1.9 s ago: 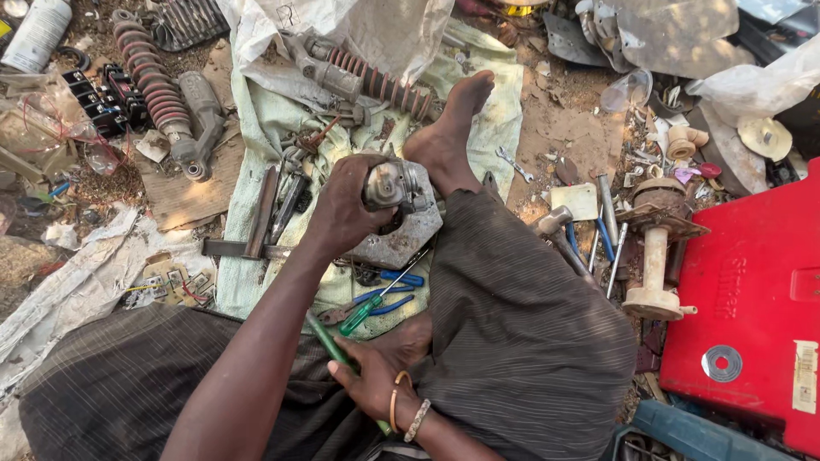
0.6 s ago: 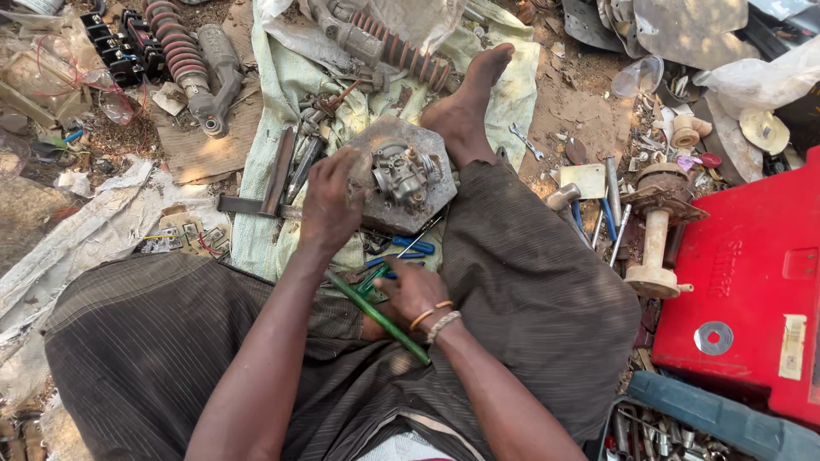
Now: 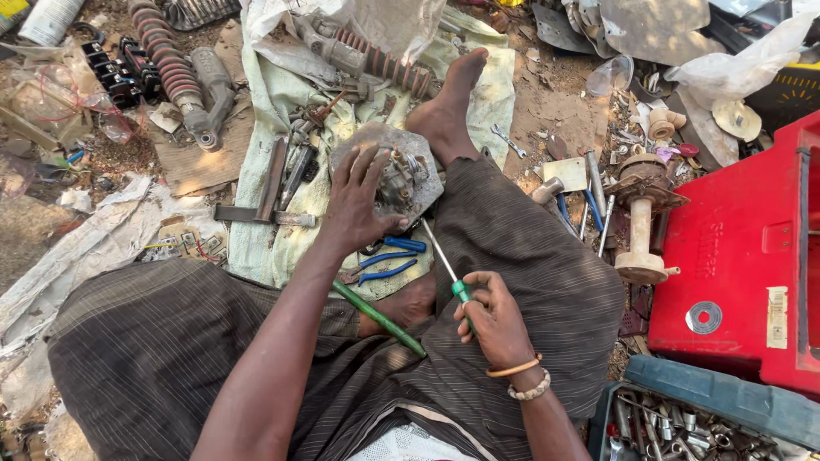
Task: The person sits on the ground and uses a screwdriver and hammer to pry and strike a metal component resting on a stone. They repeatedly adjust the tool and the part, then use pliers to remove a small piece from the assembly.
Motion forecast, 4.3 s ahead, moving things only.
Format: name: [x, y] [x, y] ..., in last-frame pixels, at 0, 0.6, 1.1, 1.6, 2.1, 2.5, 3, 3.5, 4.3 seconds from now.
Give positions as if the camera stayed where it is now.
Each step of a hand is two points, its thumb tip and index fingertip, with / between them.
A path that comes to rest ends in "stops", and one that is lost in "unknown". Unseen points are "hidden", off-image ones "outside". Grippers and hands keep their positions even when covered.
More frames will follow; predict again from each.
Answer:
metal carburetor: [396, 182] [403, 181] [402, 176] [395, 167] [404, 168] [417, 162] [414, 168] [417, 169] [412, 174]
green-handled screwdriver: [454, 278] [432, 251] [435, 253] [432, 238] [429, 238] [452, 239] [454, 255] [453, 250] [452, 247]
left hand: [404, 228]/[386, 155] [404, 211]/[407, 162] [392, 210]/[408, 166] [400, 208]/[416, 160] [391, 200]/[425, 164] [417, 211]/[426, 180] [449, 178]/[410, 177] [458, 172]/[427, 172] [452, 168]/[413, 179]
right hand: [464, 299]/[461, 281] [433, 266]/[438, 250] [450, 256]/[437, 254] [445, 240]/[429, 239] [432, 247]/[428, 236] [456, 248]/[454, 240] [460, 272]/[465, 259] [461, 263]/[464, 253] [460, 262]/[461, 253]

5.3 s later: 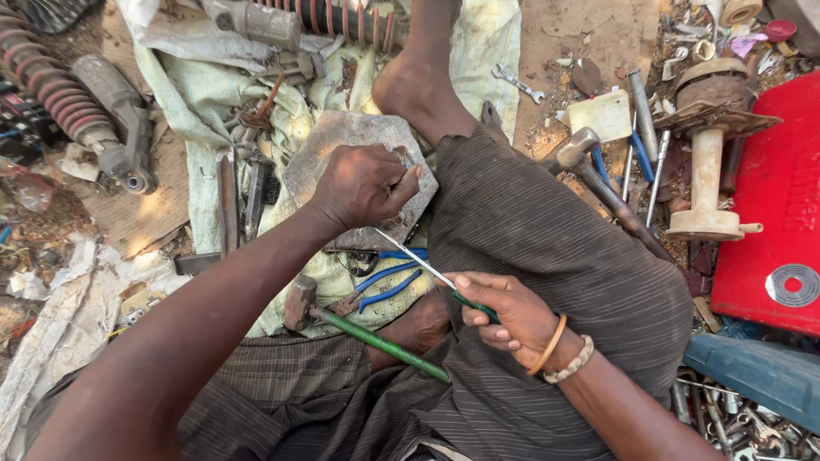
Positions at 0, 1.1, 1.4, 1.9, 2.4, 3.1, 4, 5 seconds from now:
metal carburetor: [382, 182] [375, 189] [367, 198] [374, 205] [377, 193] [374, 176] [367, 173] [362, 189]
green-handled screwdriver: [438, 275] [426, 276] [437, 282] [465, 270] [457, 266] [460, 258] [460, 214] [442, 239]
left hand: [417, 174]/[391, 193] [364, 229]/[373, 149] [337, 237]/[363, 175] [398, 189]/[369, 133] [401, 162]/[375, 147] [390, 151]/[367, 135] [370, 133]/[354, 126] [359, 125]/[346, 152]
right hand: [461, 280]/[438, 281] [451, 299]/[430, 280] [467, 301]/[447, 285] [479, 288]/[468, 271] [468, 282]/[464, 269] [469, 274]/[466, 258] [493, 224]/[469, 228] [474, 251]/[448, 242]

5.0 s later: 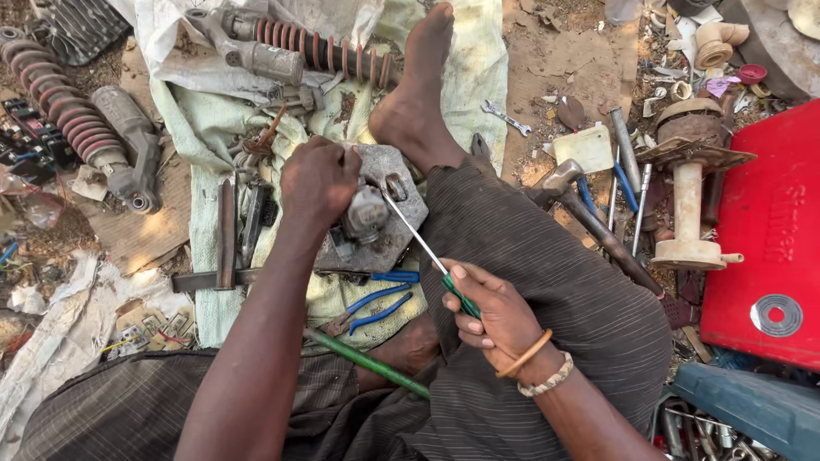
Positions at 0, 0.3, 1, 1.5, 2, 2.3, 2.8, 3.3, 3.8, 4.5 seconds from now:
metal carburetor: [360, 209] [359, 213] [375, 209] [374, 209] [373, 207] [374, 207] [386, 216] [384, 213] [392, 234] [374, 226]
green-handled screwdriver: [434, 260] [468, 254] [446, 279] [442, 275] [441, 276] [443, 276] [457, 283] [449, 273] [455, 287] [472, 237]
left hand: [359, 149]/[346, 173] [372, 195]/[369, 183] [357, 174]/[365, 176] [354, 175]/[365, 178] [354, 175]/[363, 175] [360, 177]/[357, 164] [384, 201]/[382, 184] [379, 190]/[378, 180] [397, 197]/[391, 186] [388, 285]/[383, 206]
right hand: [465, 272]/[440, 263] [480, 269]/[467, 253] [456, 294]/[448, 278] [454, 294]/[447, 276] [448, 296]/[444, 278] [465, 287]/[446, 274] [479, 300]/[459, 288] [468, 273]/[449, 270] [462, 293]/[465, 271] [478, 270]/[484, 241]

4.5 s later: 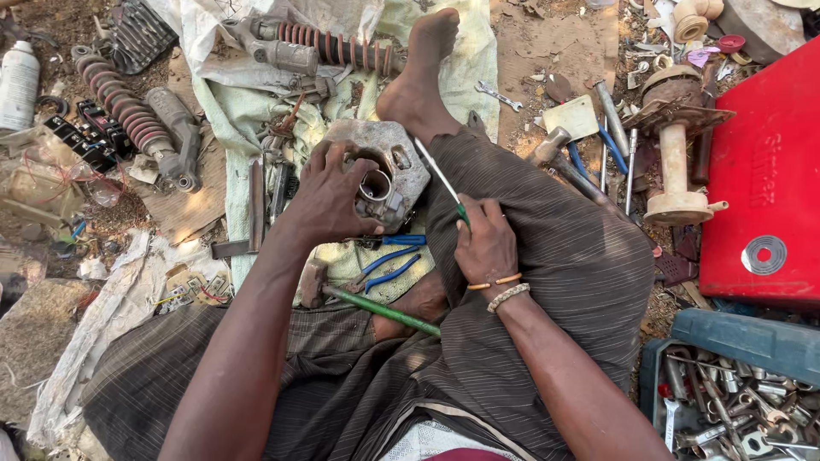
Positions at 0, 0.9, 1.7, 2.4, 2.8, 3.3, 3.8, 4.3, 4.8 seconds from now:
metal carburetor: [365, 187] [311, 202] [311, 198] [314, 201] [321, 199] stops
green-handled hammer: [372, 306] [359, 306] [389, 270] [584, 186] [320, 245] [383, 162] [403, 155] [523, 191] [378, 158]
left hand: [379, 240]/[372, 170] [299, 235]/[298, 199] [310, 238]/[270, 178] [310, 241]/[261, 179] [312, 230]/[276, 192] [320, 227]/[297, 205] [329, 231]/[289, 191] [321, 239]/[293, 199] [324, 237]/[288, 194]
right hand: [460, 224]/[462, 196] [387, 330]/[394, 309] [406, 297]/[416, 258] [428, 63]/[427, 57] [352, 252]/[371, 257] [354, 212]/[380, 216] [417, 207]/[429, 217] [378, 121]/[388, 145] [409, 192]/[432, 210]

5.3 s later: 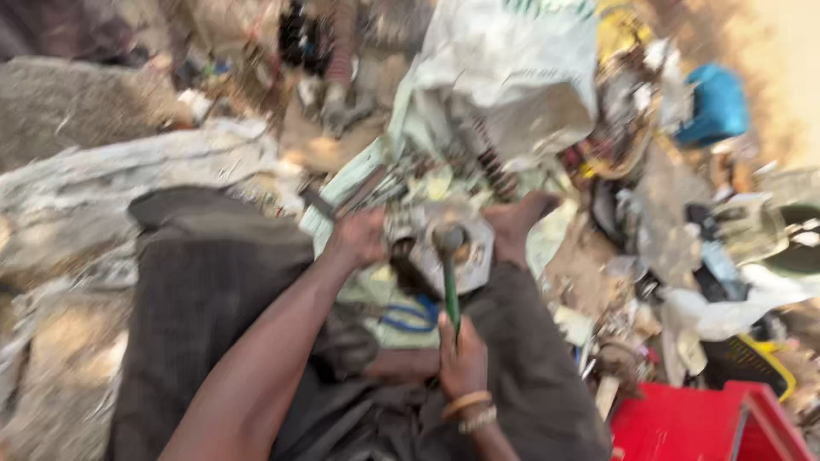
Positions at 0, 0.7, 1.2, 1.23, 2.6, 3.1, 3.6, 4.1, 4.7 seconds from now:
metal carburetor: [405, 230] [424, 232] [417, 236] [417, 239] [403, 226] [416, 231] [413, 227] [398, 237] [381, 220]
green-handled hammer: [451, 292] [471, 293] [620, 312] [509, 279] [466, 282] [551, 280] [533, 290] [477, 309] [443, 301]
left hand: [411, 247]/[399, 220] [398, 261]/[392, 236] [407, 263]/[387, 235] [410, 264]/[386, 236] [404, 245]/[384, 235] [390, 244]/[384, 229] [398, 242]/[383, 230] [391, 232]/[371, 214] [375, 204]/[372, 211]
right hand: [448, 310]/[449, 327] [464, 312]/[463, 331] [488, 269]/[484, 290] [471, 284]/[469, 305] [468, 302]/[462, 325] [469, 276]/[467, 296] [514, 324]/[494, 346] [465, 334]/[450, 356] [437, 325]/[424, 352]

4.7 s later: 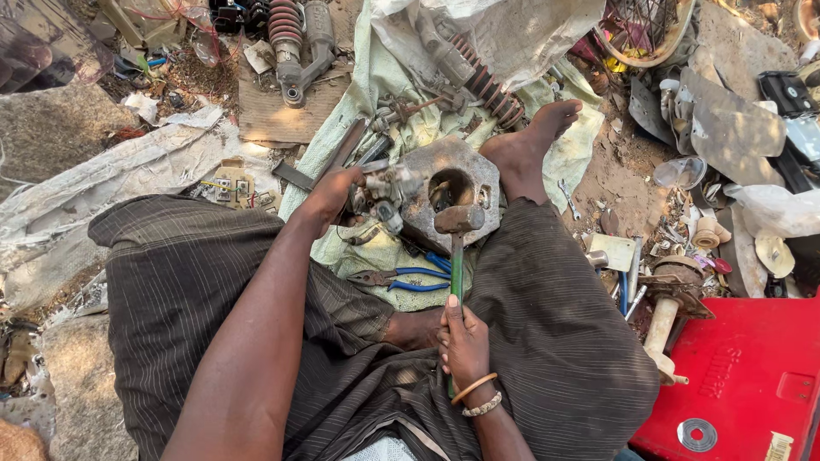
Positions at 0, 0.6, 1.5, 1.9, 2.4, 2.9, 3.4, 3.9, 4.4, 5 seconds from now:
metal carburetor: [375, 196] [379, 201] [376, 202] [379, 214] [413, 235] [446, 225] [463, 223] [474, 225] [474, 231] [481, 220]
green-handled screwdriver: hidden hidden hidden hidden hidden hidden hidden [631, 276] [631, 276] [603, 278]
green-handled hammer: [457, 271] [446, 273] [463, 288] [462, 288] [471, 292] [471, 292] [464, 288] [428, 337] [408, 336] [408, 336]
left hand: [363, 181]/[365, 187] [363, 207]/[361, 183] [365, 168]/[361, 180] [370, 174]/[370, 198] [413, 198]/[410, 219] [436, 191]/[423, 206] [458, 260]/[469, 190] [462, 246]/[492, 201] [464, 254]/[490, 202] [473, 249]/[479, 190]
right hand: [455, 298]/[447, 327] [444, 292]/[437, 322] [443, 299]/[445, 318] [443, 300]/[442, 316] [434, 288]/[488, 230] [436, 245]/[476, 227] [444, 282]/[477, 271] [424, 347]/[417, 348] [708, 358]/[700, 355] [565, 215]/[569, 216]

